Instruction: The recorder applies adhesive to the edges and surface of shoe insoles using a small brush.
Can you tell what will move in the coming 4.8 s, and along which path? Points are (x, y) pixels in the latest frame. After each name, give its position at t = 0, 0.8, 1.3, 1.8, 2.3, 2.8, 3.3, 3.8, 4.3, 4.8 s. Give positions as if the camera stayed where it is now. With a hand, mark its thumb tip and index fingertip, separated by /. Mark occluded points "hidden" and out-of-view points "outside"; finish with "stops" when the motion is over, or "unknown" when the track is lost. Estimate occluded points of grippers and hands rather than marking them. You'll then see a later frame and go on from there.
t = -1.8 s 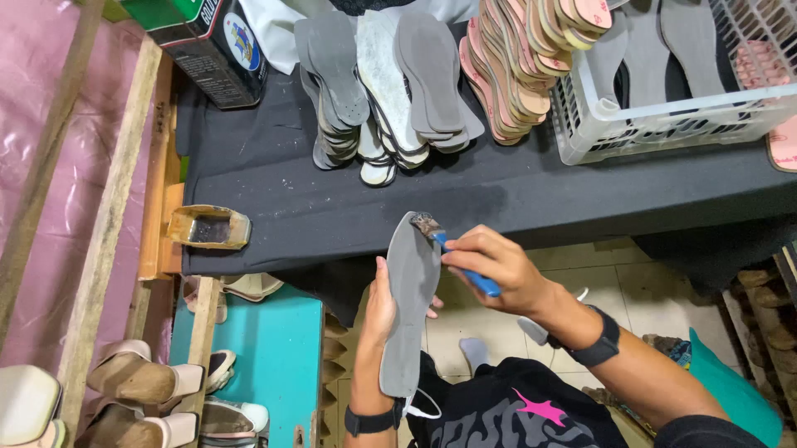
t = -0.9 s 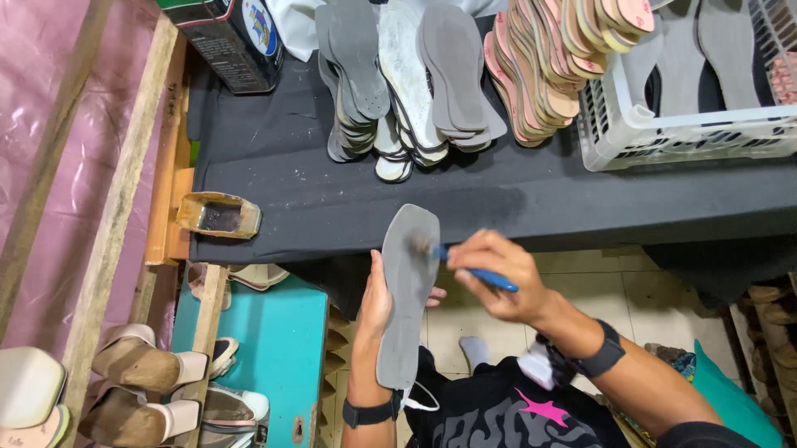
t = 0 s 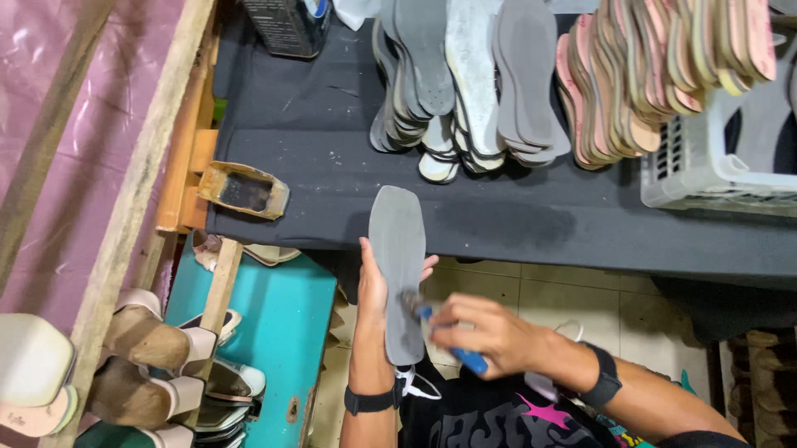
blue-handled glue brush: (445, 333) (350, 236) (314, 255) (262, 176) (260, 195) (256, 206) stops
gray insole: (400, 275) (291, 239) (252, 226) (235, 263) (231, 277) (326, 255) (582, 253) (769, 235) outside outside
left hand: (358, 238)/(408, 237) (228, 216)/(295, 205) (180, 203)/(253, 193) (168, 241)/(229, 224) (160, 254)/(219, 235) (276, 209)/(339, 212) (578, 192)/(620, 218) (774, 163)/outside outside outside
right hand: (451, 345)/(439, 332) (331, 249)/(321, 243) (283, 261)/(279, 259) (231, 189)/(214, 173) (271, 226)/(225, 200) (379, 208)/(362, 177) (683, 246)/(691, 223) outside outside outside

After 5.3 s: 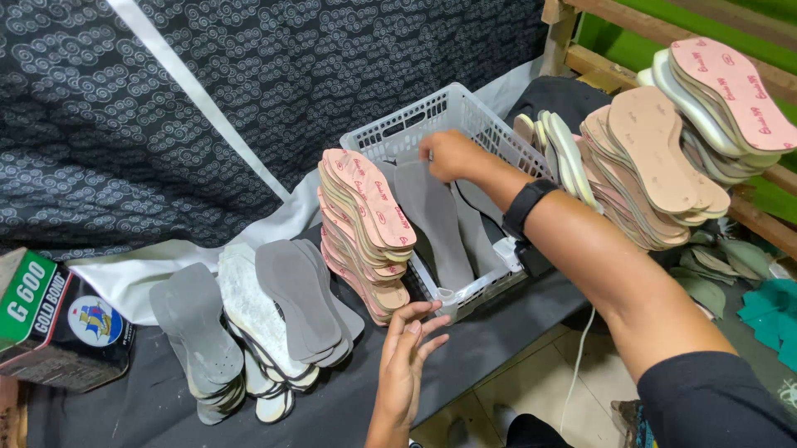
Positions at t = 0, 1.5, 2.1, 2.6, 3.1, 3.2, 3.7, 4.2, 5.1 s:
gray insole: (435, 227) (438, 243) (438, 246) (432, 237) stops
gray insole: (298, 299) (298, 299) (298, 299) (298, 299) (298, 299) (298, 299) (282, 288) (204, 344) outside
left hand: (412, 320)/(430, 306) (411, 336)/(427, 321) (412, 341)/(428, 326) (373, 374)/(389, 359) outside/(312, 439) outside outside outside outside
right hand: (438, 163)/(425, 161) (434, 206)/(412, 198) (435, 206)/(418, 200) (424, 218)/(406, 191) (402, 376)/(392, 368) (373, 378)/(367, 372) (290, 328)/(314, 303) (227, 437)/(243, 397) outside

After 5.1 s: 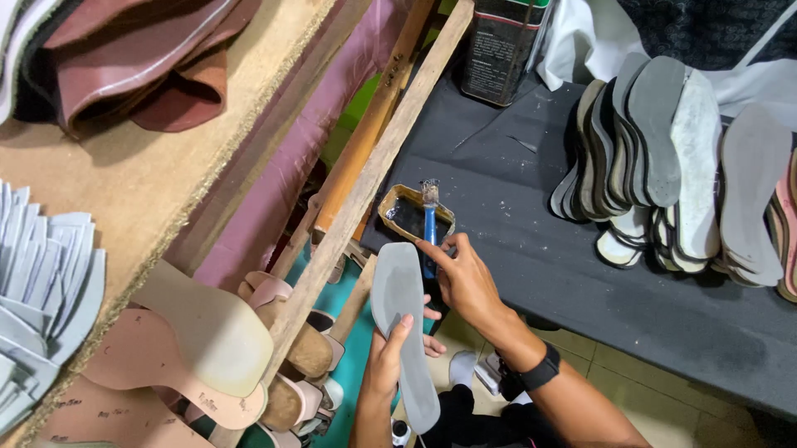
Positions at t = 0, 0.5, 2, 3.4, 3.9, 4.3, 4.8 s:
blue-handled glue brush: (430, 228) (439, 219) (464, 236) (682, 347) outside outside outside
gray insole: (405, 336) (396, 330) (403, 329) (589, 346) (653, 386) (724, 419) (734, 422)
left hand: (407, 314)/(424, 296) (395, 308)/(417, 293) (359, 301)/(419, 287) (556, 309)/(597, 333) (622, 344)/(655, 366) (694, 369)/(735, 380) (715, 365)/(751, 383)
right hand: (444, 273)/(423, 240) (443, 242)/(430, 228) (461, 242)/(460, 235) (715, 361)/(724, 354) outside outside outside

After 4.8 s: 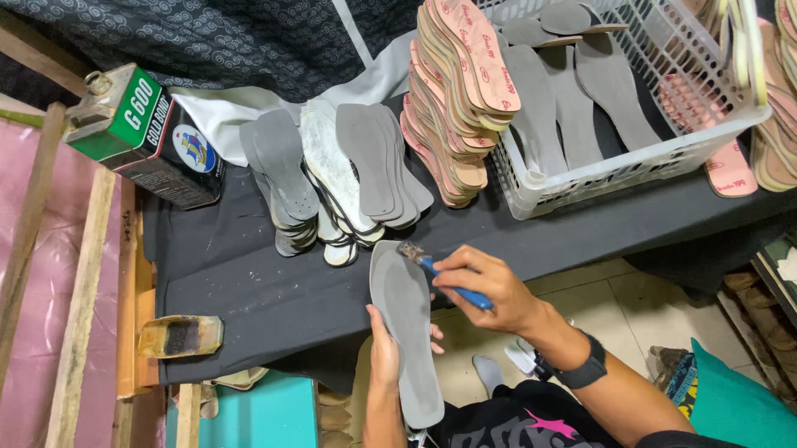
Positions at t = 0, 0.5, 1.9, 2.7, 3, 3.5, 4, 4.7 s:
blue-handled glue brush: (445, 275) (456, 281) (430, 281) (433, 275) (414, 331) (415, 317) (407, 337) (403, 320)
gray insole: (408, 333) (407, 328) (406, 335) (393, 334) (388, 333) (386, 334) (385, 335) (372, 336)
left hand: (366, 306)/(422, 291) (366, 301)/(418, 291) (368, 310)/(416, 305) (358, 305)/(409, 305) (352, 304)/(397, 296) (353, 307)/(400, 304) (349, 310)/(393, 309) (333, 318)/(383, 310)
right hand: (447, 287)/(442, 276) (462, 297)/(452, 287) (425, 293)/(421, 284) (427, 288)/(423, 281) (419, 339)/(410, 332) (413, 324)/(409, 318) (409, 348)/(400, 341) (401, 334)/(392, 329)

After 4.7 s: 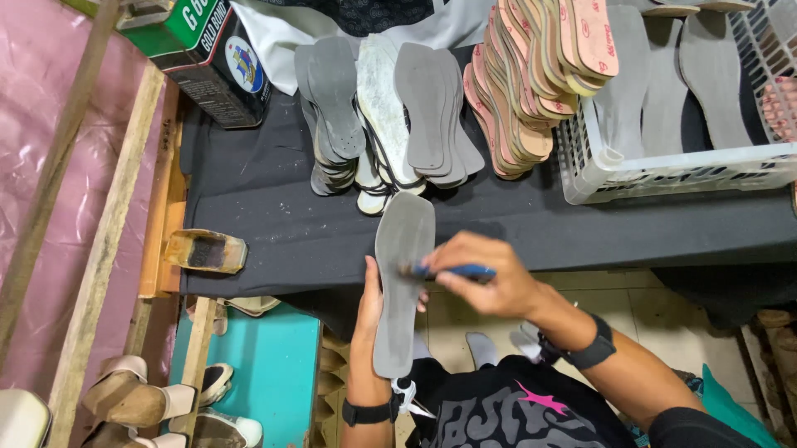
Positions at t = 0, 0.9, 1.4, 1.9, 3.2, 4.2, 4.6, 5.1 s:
blue-handled glue brush: (447, 270) (447, 283) (462, 241) (464, 255) (423, 298) (405, 331) (395, 365) (368, 360)
gray insole: (400, 285) (400, 260) (412, 260) (412, 252) (394, 244) (376, 243) (370, 251) (348, 258)
left hand: (366, 259)/(415, 263) (365, 241)/(411, 237) (376, 236)/(420, 234) (378, 235)/(416, 229) (365, 228)/(399, 221) (345, 229)/(385, 221) (336, 239)/(379, 228) (316, 246)/(359, 236)
right hand: (442, 283)/(434, 276) (453, 294)/(439, 284) (461, 256)/(456, 245) (463, 274)/(458, 264) (417, 312)/(412, 304) (400, 343)/(394, 336) (395, 378)/(387, 370) (365, 369)/(359, 366)

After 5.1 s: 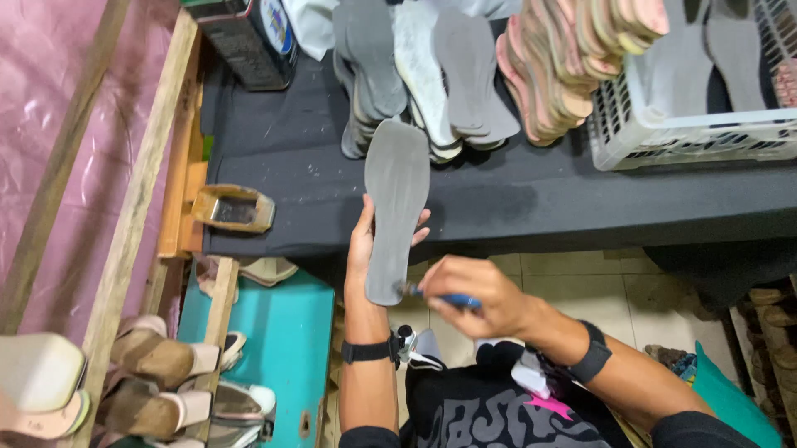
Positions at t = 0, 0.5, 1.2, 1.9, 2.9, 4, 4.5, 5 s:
blue-handled glue brush: (438, 295) (366, 295) (306, 318) (319, 287) (301, 322) (232, 210) (236, 209) hidden
gray insole: (395, 212) (346, 226) (320, 235) (336, 256) (309, 295) (256, 324) (317, 265) (544, 205)
left hand: (365, 197)/(405, 192) (313, 214)/(356, 205) (288, 223)/(334, 215) (307, 240)/(352, 237) (278, 282)/(316, 268) (222, 313)/(259, 295) (287, 243)/(328, 235) (526, 166)/(562, 176)
right hand: (434, 304)/(431, 299) (372, 311)/(366, 306) (320, 327)/(316, 322) (328, 296)/(322, 288) (314, 325)/(309, 320) (266, 250)/(227, 227) (369, 225)/(359, 197) (606, 212)/(610, 189)

